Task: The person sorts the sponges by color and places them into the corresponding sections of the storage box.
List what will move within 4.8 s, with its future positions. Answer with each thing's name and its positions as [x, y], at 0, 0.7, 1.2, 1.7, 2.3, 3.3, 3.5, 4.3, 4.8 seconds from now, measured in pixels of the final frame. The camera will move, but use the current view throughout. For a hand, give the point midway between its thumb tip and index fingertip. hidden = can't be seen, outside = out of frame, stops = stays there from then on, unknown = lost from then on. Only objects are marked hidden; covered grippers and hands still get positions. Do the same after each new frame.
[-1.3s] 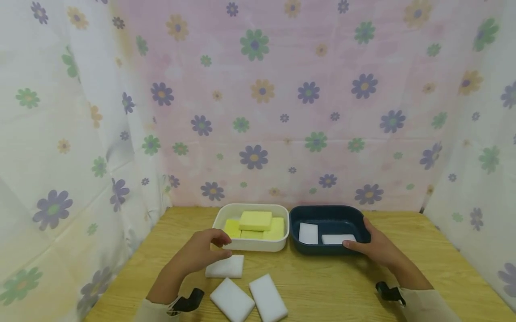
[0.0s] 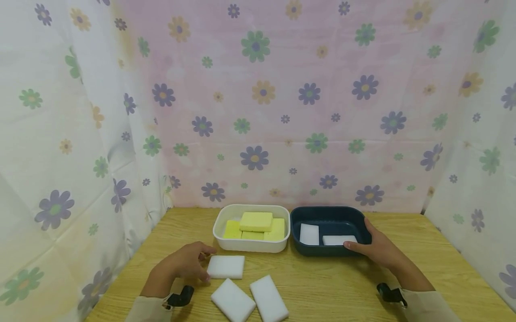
white sponge: [226, 267] [226, 266] [229, 263] [234, 261] [251, 259] [284, 241] [290, 237] [318, 221] [327, 219]
left hand: [208, 267] [208, 266] [211, 263] [217, 259] [233, 257] [265, 243] [272, 240] [301, 226] [310, 227]

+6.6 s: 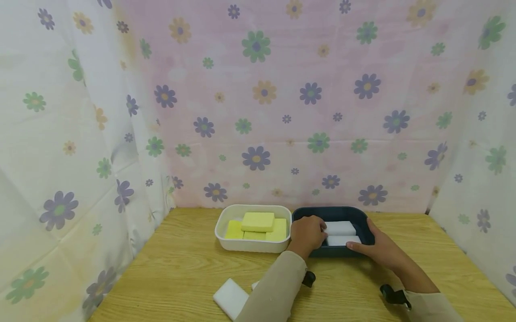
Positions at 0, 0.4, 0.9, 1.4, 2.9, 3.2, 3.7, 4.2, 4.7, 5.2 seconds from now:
left hand: [322, 231] [322, 231] [325, 235] [327, 237] [325, 235] [324, 233] [324, 227] [319, 220] [287, 232] [265, 261]

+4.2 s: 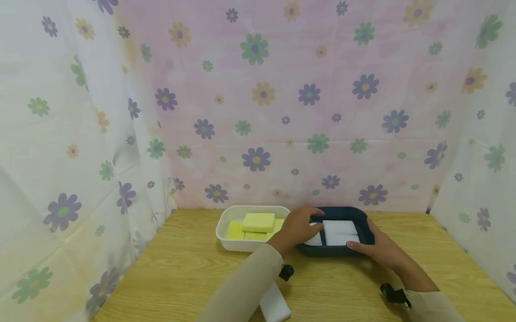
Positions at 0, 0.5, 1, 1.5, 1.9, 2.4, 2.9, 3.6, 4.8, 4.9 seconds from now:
white sponge: [275, 304] [275, 304] [275, 304] [275, 304] [271, 300] [272, 294] [263, 290] [270, 274] [276, 273] [276, 272]
white sponge: [232, 299] [232, 299] [232, 299] [232, 299] [232, 299] [232, 299] [233, 304] [248, 296] [256, 296] [257, 295]
left hand: [318, 220] [287, 232] [265, 261] [264, 285] [262, 290] [261, 285] [250, 286] [258, 277] [263, 271] [263, 270]

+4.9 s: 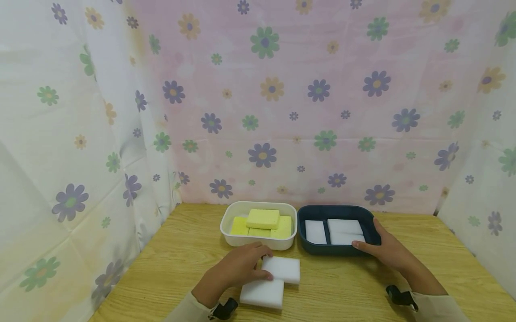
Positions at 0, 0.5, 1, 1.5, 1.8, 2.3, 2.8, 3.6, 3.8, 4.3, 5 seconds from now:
white sponge: [281, 269] [285, 264] [290, 265] [292, 263] [296, 260] [304, 249] [311, 237] [320, 228] [321, 227] [329, 225] [333, 232]
white sponge: [263, 292] [269, 289] [273, 290] [276, 294] stops
left hand: [268, 267] [272, 263] [276, 263] [279, 261] [282, 257] [290, 248] [297, 235] [306, 226] [309, 226] [315, 229] [314, 236]

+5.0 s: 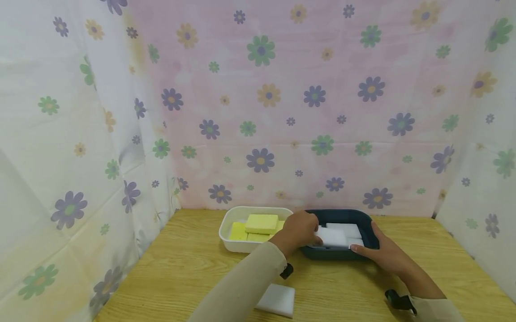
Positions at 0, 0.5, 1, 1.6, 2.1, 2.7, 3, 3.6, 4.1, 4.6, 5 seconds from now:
white sponge: [277, 300] [277, 300] [277, 300] [277, 300] [277, 300] [277, 300] [277, 300] [277, 300] [274, 296] [276, 292] [278, 283]
left hand: [313, 240] [312, 243] [310, 240] [300, 239] [281, 252] [265, 270] [259, 280] [256, 288] [256, 286] [257, 281] [259, 275]

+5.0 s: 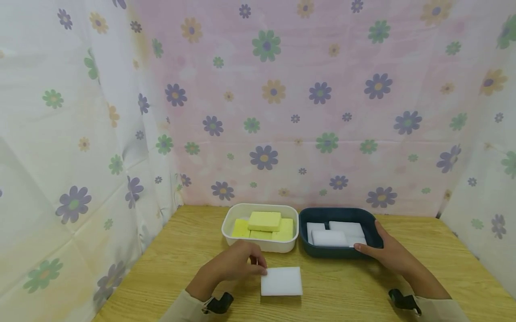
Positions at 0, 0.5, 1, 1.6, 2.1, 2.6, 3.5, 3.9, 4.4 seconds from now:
white sponge: [281, 281] [287, 266] [289, 246] [298, 229] [306, 220] [312, 213] [322, 218] [327, 221] [328, 226]
left hand: [262, 272] [266, 261] [267, 243] [277, 226] [286, 216] [295, 210] [305, 208] [308, 212] [312, 222]

